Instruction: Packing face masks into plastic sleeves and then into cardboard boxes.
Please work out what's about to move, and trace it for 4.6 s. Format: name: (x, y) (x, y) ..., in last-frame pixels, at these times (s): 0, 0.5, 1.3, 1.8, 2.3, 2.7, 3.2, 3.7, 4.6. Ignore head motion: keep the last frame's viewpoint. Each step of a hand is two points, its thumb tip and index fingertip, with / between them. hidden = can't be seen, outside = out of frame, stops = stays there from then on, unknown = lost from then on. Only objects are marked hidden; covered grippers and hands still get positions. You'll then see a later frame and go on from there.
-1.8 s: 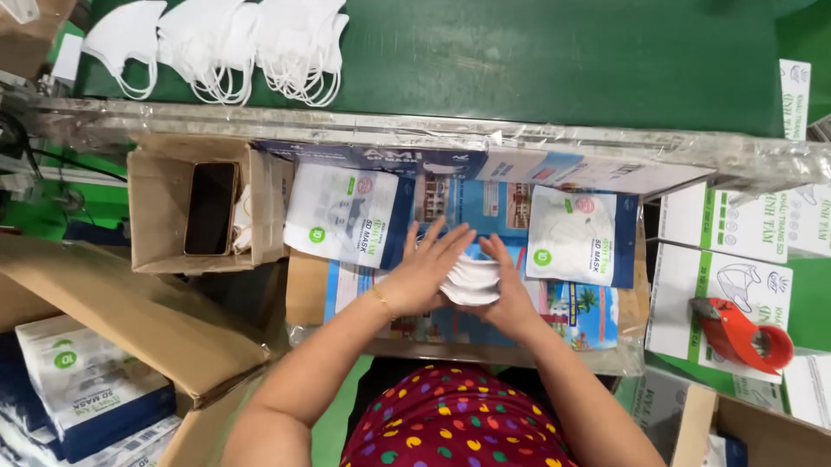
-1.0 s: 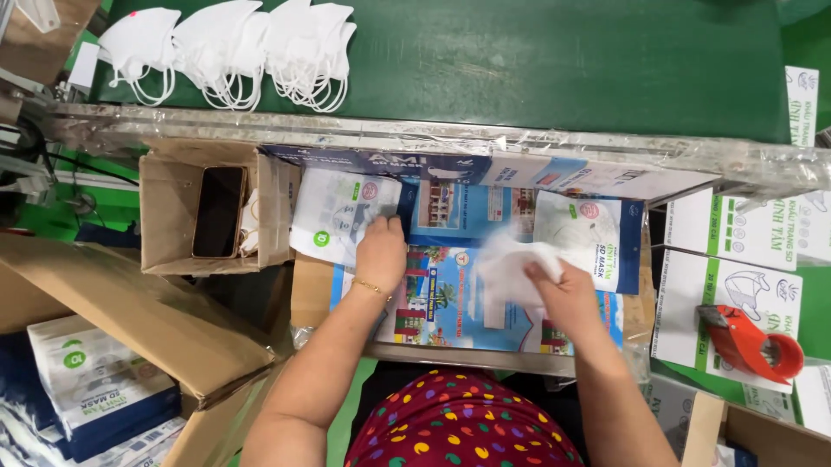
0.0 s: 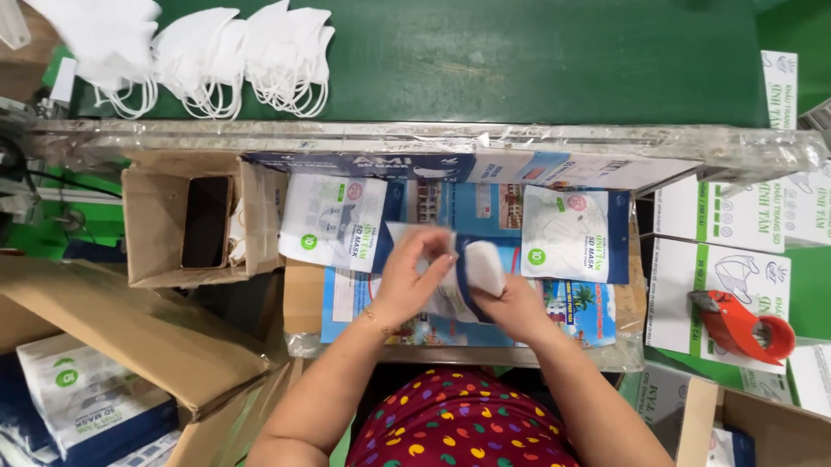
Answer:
stack of white face masks: (287, 52) (287, 52) (287, 52) (389, 27) (478, 258) (500, 291) (480, 279) (501, 281) hidden
white and navy plastic mask sleeve: (441, 275) (447, 294) (587, 230) (605, 232) (603, 239) stops
white and navy plastic mask sleeve: (340, 222) (340, 222) (340, 222) (340, 222) (340, 222) (340, 222) (356, 227) (463, 248) (459, 298)
left hand: (450, 257)/(446, 239) (460, 251)/(453, 251) (376, 107)/(357, 59) (368, 87)/(366, 65) (460, 286)/(463, 219) (419, 247)/(428, 222) (398, 242)/(397, 231) (455, 287)/(446, 285) (447, 256)/(441, 255)
right hand: (475, 293)/(469, 287) (472, 304)/(474, 310) (620, 247)/(613, 244) (551, 263)/(587, 227) (469, 285)/(481, 245) (512, 307)/(507, 292) (498, 303)/(485, 275) (490, 277)/(497, 264) (479, 321)/(477, 303)

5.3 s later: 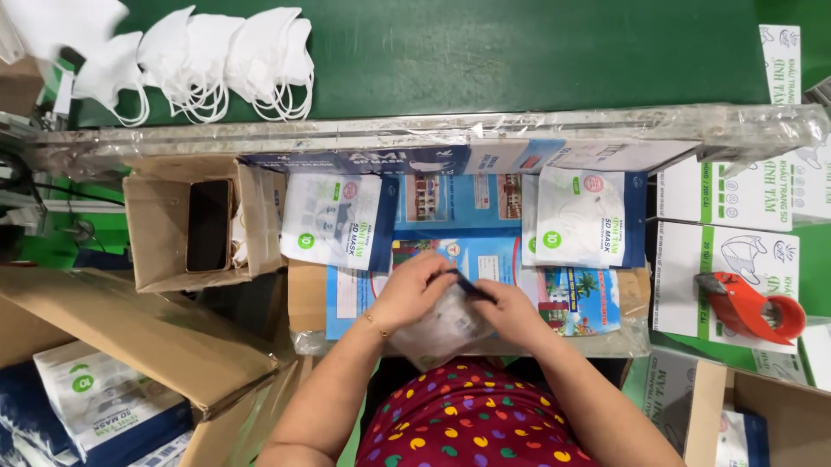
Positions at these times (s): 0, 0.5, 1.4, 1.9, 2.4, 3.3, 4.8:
stack of white face masks: (270, 57) (270, 57) (270, 57) (260, 17) (428, 206) (472, 290) (483, 272)
white and navy plastic mask sleeve: (441, 322) (452, 325) (472, 284) (578, 206) (579, 226) stops
white and navy plastic mask sleeve: (339, 221) (339, 221) (339, 221) (339, 221) (339, 221) (339, 221) (465, 302)
left hand: (454, 280)/(450, 275) (464, 295)/(465, 286) (433, 246)/(430, 240) (287, 62)/(244, 14) (411, 240)/(414, 223) (385, 236)/(389, 214) (434, 254)/(434, 256)
right hand: (471, 310)/(470, 289) (483, 295)/(476, 280) (526, 276)/(522, 269) (530, 242)/(550, 201) (498, 261)/(530, 203) (479, 300)/(470, 268) (475, 295)/(468, 277)

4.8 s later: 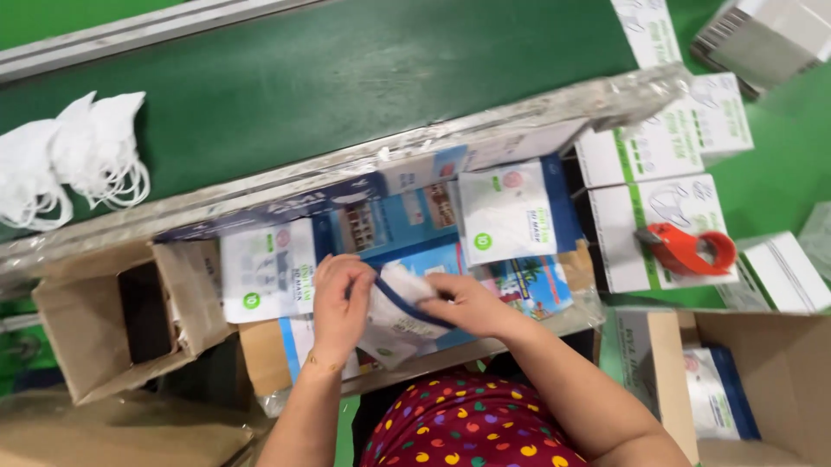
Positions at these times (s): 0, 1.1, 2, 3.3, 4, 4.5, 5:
stack of white face masks: (100, 143) (100, 143) (386, 260) (384, 304) (409, 283) hidden hidden
white and navy plastic mask sleeve: (396, 318) (415, 267) (494, 210) stops
white and navy plastic mask sleeve: (275, 269) (275, 269) (275, 269) (257, 262) (382, 303) (397, 316) (422, 329)
left hand: (374, 272)/(374, 274) (342, 238)/(335, 226) (371, 287)/(371, 257) (305, 249)/(297, 257) (374, 276)/(367, 261) (389, 273)/(389, 275) (425, 296)/(424, 288)
right hand: (424, 302)/(414, 285) (474, 260)/(480, 267) (416, 284)/(423, 225) (419, 299)/(393, 287) (409, 305)/(407, 301) (427, 314)/(419, 298) (444, 296)/(434, 288)

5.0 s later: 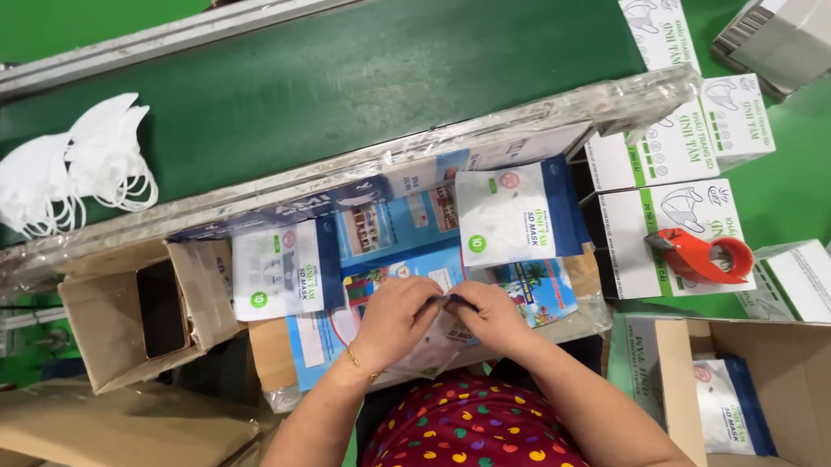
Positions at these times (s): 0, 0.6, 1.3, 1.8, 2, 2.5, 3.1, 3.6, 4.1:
stack of white face masks: (110, 147) (110, 147) (110, 147) (110, 147) (110, 147) (110, 147) (172, 93) (393, 243) (408, 281)
white and navy plastic mask sleeve: (435, 337) (497, 228) hidden hidden hidden hidden hidden hidden hidden
stack of filled mask sleeves: hidden (496, 232) (557, 326) (690, 393) (696, 392) (741, 402) (719, 390) (682, 370) (682, 370)
left hand: (438, 304)/(438, 296) (482, 225)/(457, 212) (513, 369)/(529, 313) (505, 343)/(516, 317) (502, 343)/(512, 323) (518, 350)/(528, 329) (215, 131)/(168, 97) (394, 272)/(397, 234) (410, 299)/(406, 244)
right hand: (456, 306)/(447, 297) (521, 232)/(554, 195) (600, 313)/(607, 306) (722, 370)/(729, 361) (701, 357)/(739, 346) (686, 368)/(708, 355) (613, 300)/(620, 286) (444, 254)/(462, 187) (416, 303)/(417, 265)

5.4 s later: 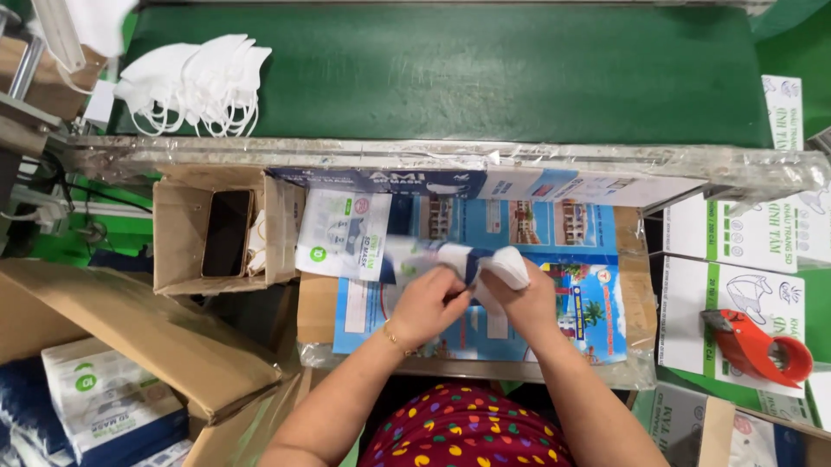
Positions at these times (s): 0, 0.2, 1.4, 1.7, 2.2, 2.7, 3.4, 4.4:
stack of white face masks: (225, 80) (225, 80) (225, 80) (225, 80) (220, 41) (467, 260) (473, 292) (512, 320)
white and navy plastic mask sleeve: (431, 263) (453, 280) (461, 315) (561, 234) (562, 227) (567, 251) stops
left hand: (465, 292)/(456, 290) (451, 266)/(447, 245) (452, 272)/(449, 266) (322, 112)/(295, 64) (232, 83)/(232, 81) (432, 250)/(442, 239) (456, 301)/(465, 245) (387, 252)/(387, 229)
right hand: (490, 274)/(497, 265) (476, 303)/(474, 294) (504, 294)/(506, 294) (563, 267)/(598, 241) (509, 284)/(522, 250) (515, 285)/(498, 230) (474, 309)/(489, 270) (506, 313)/(498, 288)

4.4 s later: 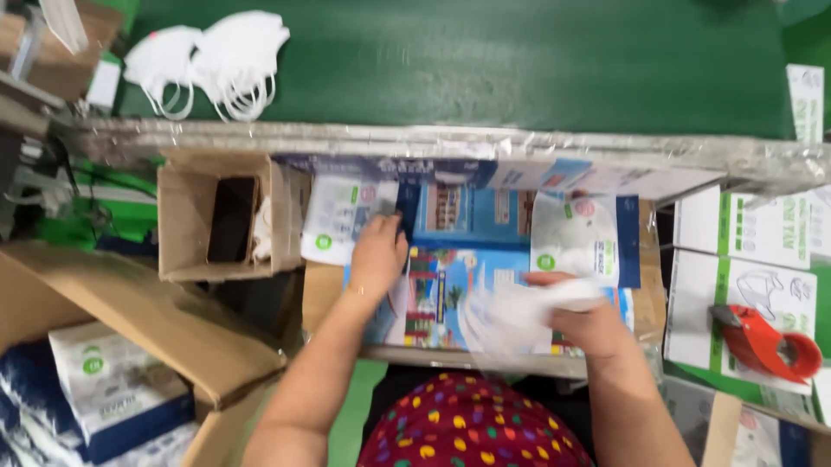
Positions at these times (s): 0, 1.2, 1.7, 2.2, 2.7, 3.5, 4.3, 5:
stack of white face masks: (530, 311) (488, 274) hidden hidden hidden hidden hidden hidden
stack of white face masks: (240, 57) (240, 57) (240, 57) (240, 57) (240, 57) (216, 19) (455, 258) (494, 303)
white and navy plastic mask sleeve: (357, 221) (461, 286) (455, 296) (470, 323) (609, 254) (582, 235) stops
left hand: (404, 242)/(404, 219) (463, 262)/(460, 240) (465, 263)/(463, 260) (470, 287)/(469, 283) (449, 265)/(449, 258) (269, 71)/(227, 8) (435, 277)/(431, 219) (256, 185)/(261, 176)
right hand: (523, 306)/(514, 281) (481, 299)/(476, 289) (487, 308)/(490, 305) (493, 306)/(494, 305) (646, 272)/(635, 270) (471, 299)/(470, 267) (484, 268)/(494, 237) (524, 282)/(519, 279)

